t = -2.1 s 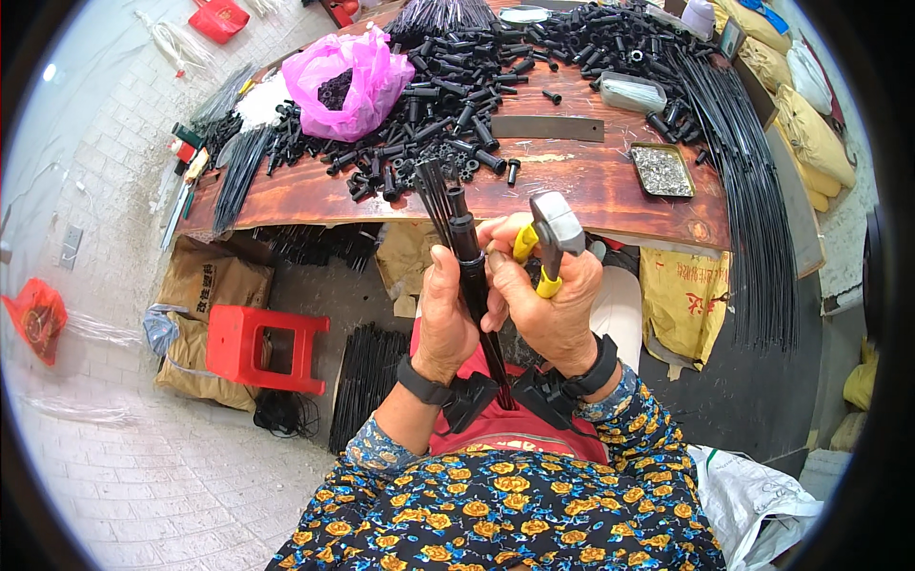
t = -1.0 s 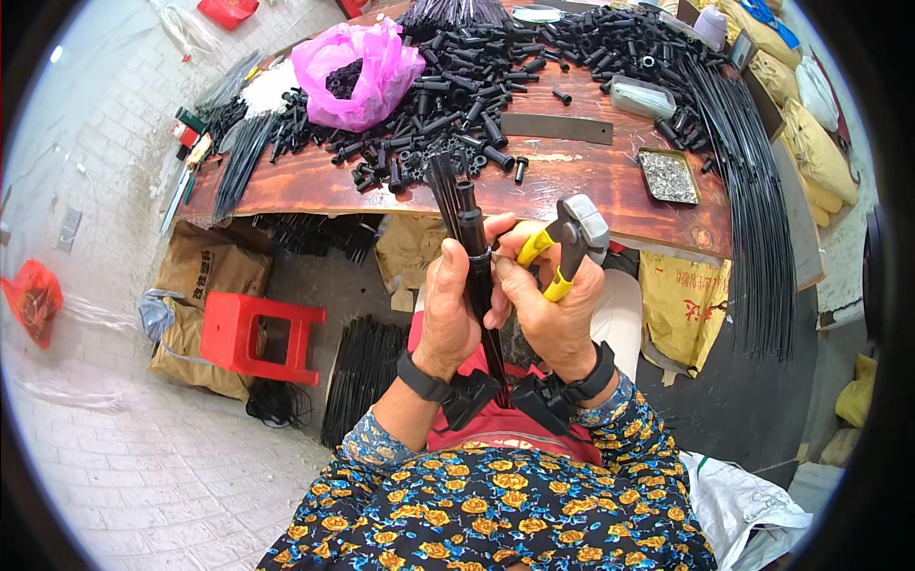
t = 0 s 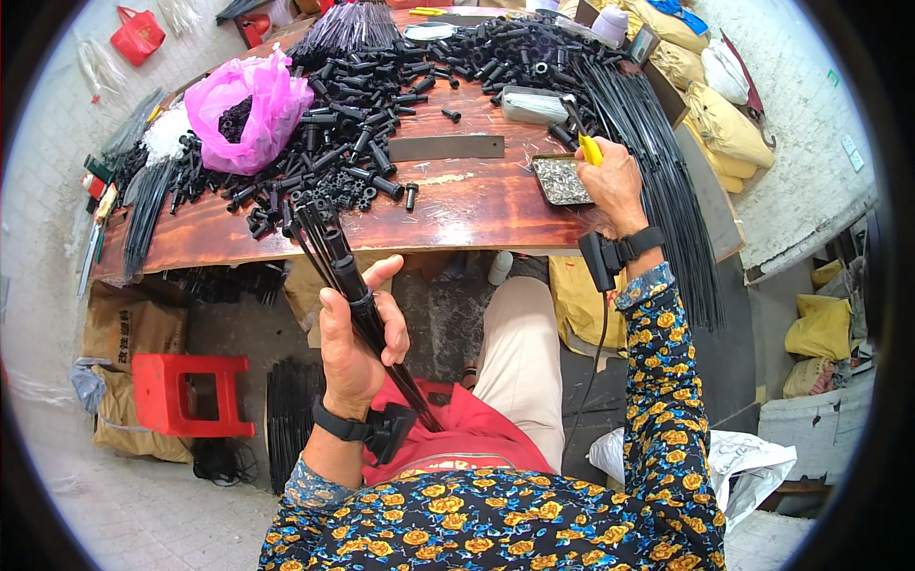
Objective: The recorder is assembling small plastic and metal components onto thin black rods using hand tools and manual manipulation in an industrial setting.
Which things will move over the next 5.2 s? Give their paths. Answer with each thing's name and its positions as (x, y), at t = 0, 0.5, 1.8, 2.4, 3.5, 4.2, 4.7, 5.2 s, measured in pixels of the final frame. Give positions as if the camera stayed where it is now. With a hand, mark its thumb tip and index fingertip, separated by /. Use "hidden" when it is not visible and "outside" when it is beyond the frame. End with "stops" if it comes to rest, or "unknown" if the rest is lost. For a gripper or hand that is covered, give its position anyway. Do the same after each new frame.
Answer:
yellow-handled end-cutting pliers: (586, 140) (581, 149) (429, 286) (421, 285) (554, 154) (573, 142) (603, 144) (609, 167)
left hand: (312, 293)/(397, 260) (298, 284)/(402, 257) (312, 275)/(407, 258) (311, 276)/(395, 258) (300, 278)/(386, 264) (307, 272)/(393, 264) (306, 274)/(394, 267) (306, 280)/(394, 269)
right hand: (585, 160)/(582, 154) (588, 169)/(593, 158) (472, 276)/(463, 232) (440, 282)/(447, 267) (571, 171)/(571, 165) (568, 174)/(567, 166) (574, 168)/(568, 160) (563, 215)/(558, 186)

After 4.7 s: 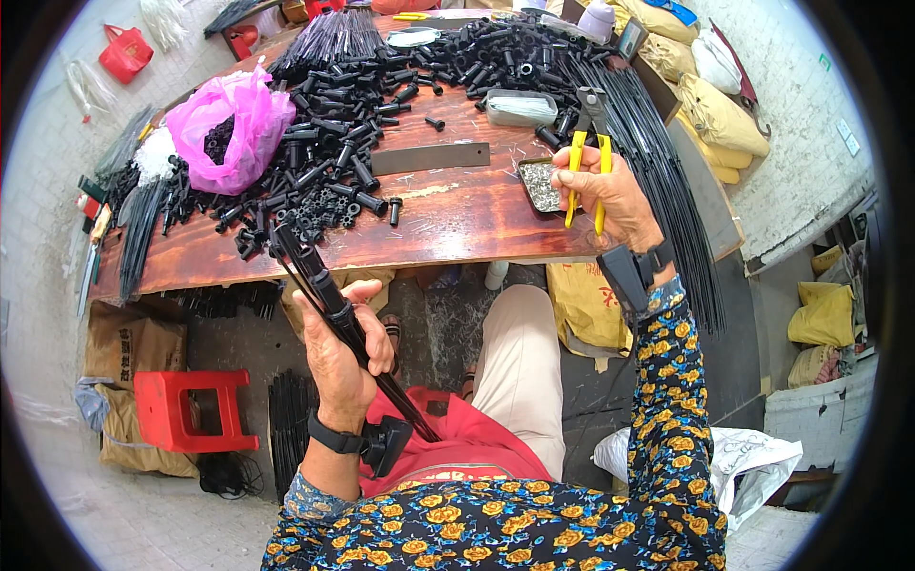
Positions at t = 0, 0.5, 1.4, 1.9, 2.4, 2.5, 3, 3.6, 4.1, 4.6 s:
yellow-handled end-cutting pliers: (592, 146) (596, 172) (449, 247) (482, 207) (537, 155) (535, 155) (556, 146) (558, 146) (572, 197) (448, 278)
right hand: (562, 172)/(556, 164) (549, 226)/(543, 195) (397, 321)/(385, 289) (442, 261)/(442, 241) (554, 172)/(552, 163) (551, 169)/(551, 164) (558, 172)/(555, 161) (559, 172)/(554, 164) (520, 238)/(517, 209) (379, 313)/(381, 298)

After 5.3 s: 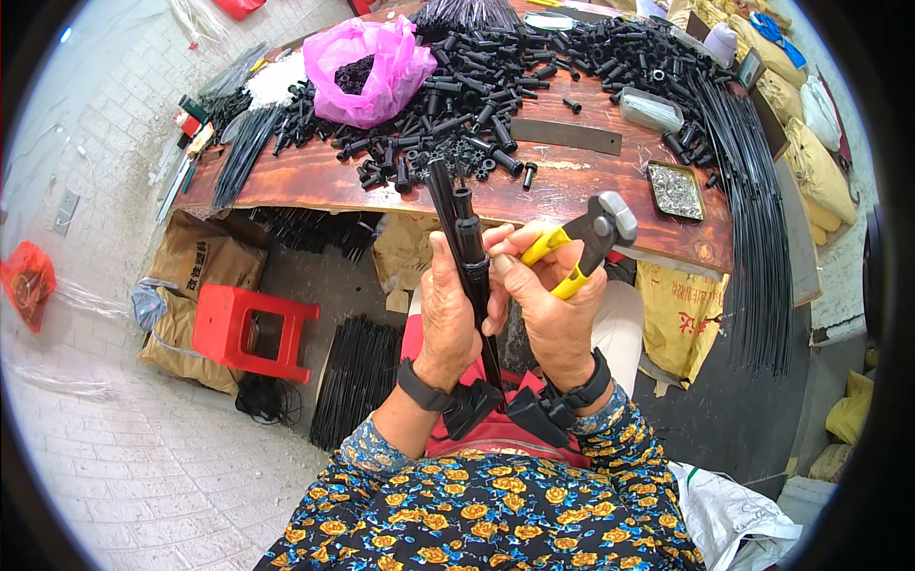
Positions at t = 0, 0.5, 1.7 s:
yellow-handled end-cutting pliers: (578, 247) (577, 245) (554, 303)
right hand: (504, 254)/(508, 240) (505, 252)/(507, 240) (513, 276)/(512, 257)

